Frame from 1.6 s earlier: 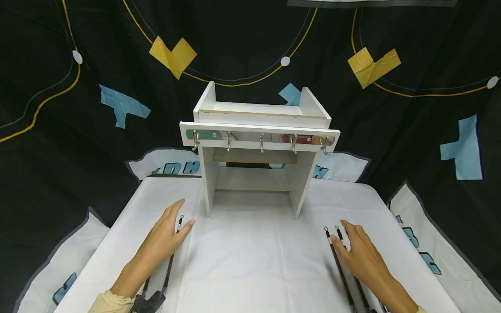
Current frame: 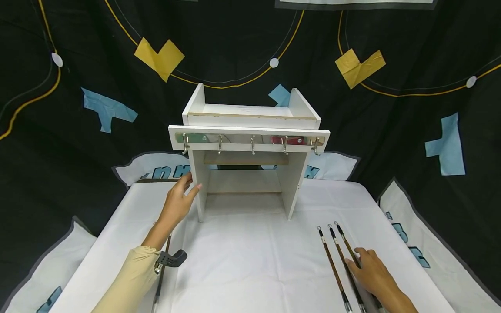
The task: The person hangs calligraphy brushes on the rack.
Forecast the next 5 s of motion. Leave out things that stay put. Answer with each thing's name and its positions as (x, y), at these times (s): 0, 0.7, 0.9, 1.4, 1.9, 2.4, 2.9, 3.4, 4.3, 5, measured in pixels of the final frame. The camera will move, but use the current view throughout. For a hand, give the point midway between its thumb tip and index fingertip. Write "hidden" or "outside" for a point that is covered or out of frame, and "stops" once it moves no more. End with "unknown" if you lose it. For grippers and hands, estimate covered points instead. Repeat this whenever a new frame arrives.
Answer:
brown calligraphy brush with black ends: (358, 263) (358, 263) (358, 263) (357, 262) (358, 262) (359, 260) (360, 245) (350, 225) (329, 213) (324, 209)
right hand: (344, 254) (345, 257) (347, 257) (350, 262) (351, 263) (352, 260) (350, 239) (341, 223) (321, 210) (316, 208)

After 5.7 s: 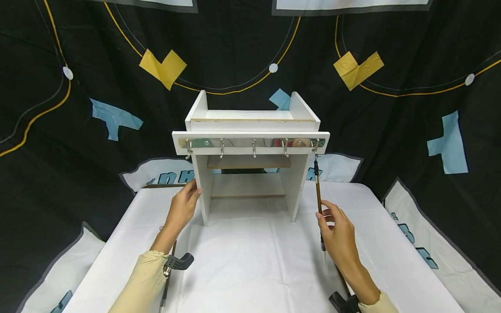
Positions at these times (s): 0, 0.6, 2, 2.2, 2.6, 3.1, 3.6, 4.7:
brown calligraphy brush with black ends: (320, 209) (313, 202) (307, 193) stops
right hand: (312, 207) (304, 204) (295, 204) (295, 204) (297, 204) (307, 209) (330, 218) (341, 259)

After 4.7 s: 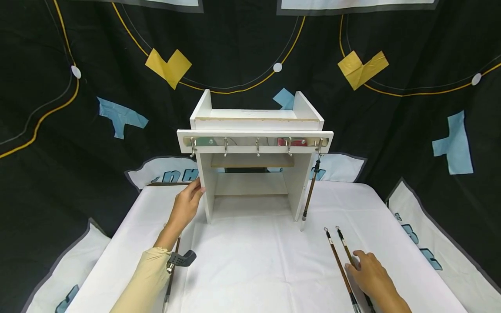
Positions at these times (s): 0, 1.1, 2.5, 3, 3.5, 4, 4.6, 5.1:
brown calligraphy brush with white label: (355, 267) (355, 268) (359, 265) (361, 260) (356, 244) (347, 228) (325, 214) (307, 211)
right hand: (343, 259) (347, 268) (350, 263) (350, 253) (347, 236) (338, 222) (318, 212) (301, 208)

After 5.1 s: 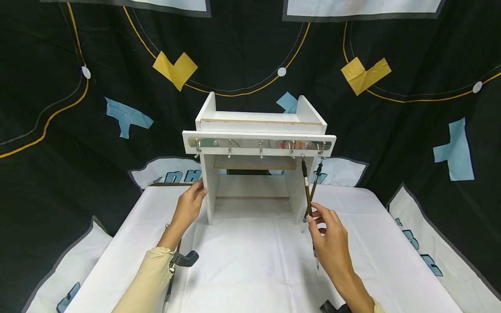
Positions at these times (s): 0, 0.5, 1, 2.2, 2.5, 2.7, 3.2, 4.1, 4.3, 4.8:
brown calligraphy brush with white label: (310, 212) (304, 212) (302, 212) (289, 201) (286, 195) stops
right hand: (303, 210) (297, 210) (295, 209) (281, 203) (277, 201) (276, 201) (274, 203) (307, 220) (321, 228) (332, 251)

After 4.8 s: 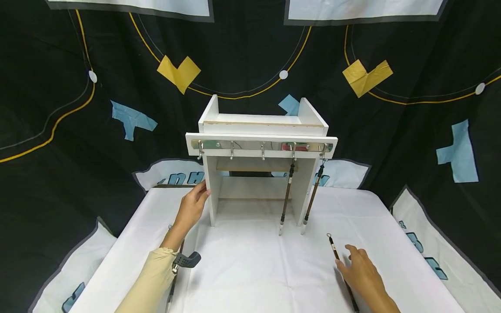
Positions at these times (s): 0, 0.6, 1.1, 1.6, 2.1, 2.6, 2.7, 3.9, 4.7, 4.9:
reddish-brown calligraphy brush with white label: (345, 277) (345, 277) (345, 277) (345, 276) (345, 276) (346, 275) (346, 274) (341, 247) (309, 217) (298, 210)
right hand: (334, 253) (333, 261) (334, 263) (333, 265) (335, 264) (337, 263) (337, 262) (332, 222) (301, 204) (291, 199)

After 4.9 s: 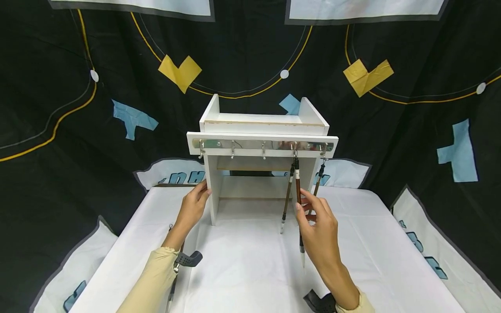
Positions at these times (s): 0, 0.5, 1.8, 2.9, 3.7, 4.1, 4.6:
reddish-brown calligraphy brush with white label: (300, 209) (284, 202) (272, 207) (264, 201) (261, 196) stops
right hand: (292, 198) (276, 191) (263, 196) (257, 195) (254, 194) (253, 196) (255, 199)

